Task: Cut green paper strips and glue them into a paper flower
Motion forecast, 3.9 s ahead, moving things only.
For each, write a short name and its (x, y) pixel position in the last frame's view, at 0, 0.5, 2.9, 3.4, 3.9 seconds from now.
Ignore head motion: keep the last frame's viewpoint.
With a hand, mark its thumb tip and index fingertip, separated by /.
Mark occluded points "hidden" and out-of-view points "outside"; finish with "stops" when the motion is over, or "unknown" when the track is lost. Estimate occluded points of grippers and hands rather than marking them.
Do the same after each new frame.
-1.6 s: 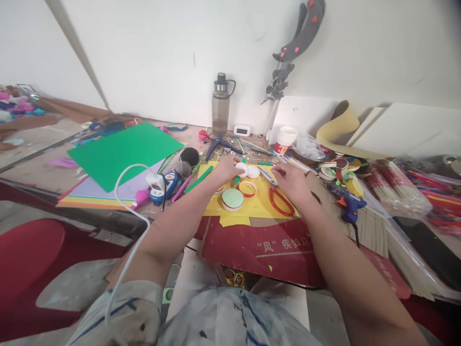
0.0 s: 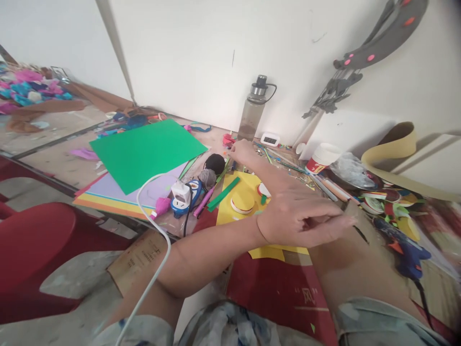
light green paper strip: (224, 170) hidden (224, 125) (286, 166) (312, 188)
left hand: (355, 235)/(332, 229) (333, 192)/(320, 203) (224, 113)/(227, 123) (291, 159)/(274, 161) (304, 177)/(291, 169)

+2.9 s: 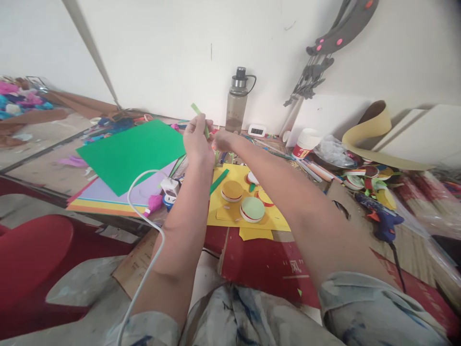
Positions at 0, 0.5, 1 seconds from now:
light green paper strip: (201, 119) (263, 152) (286, 169)
left hand: (204, 108)/(208, 117) (270, 146)/(257, 150) (284, 161)/(272, 155)

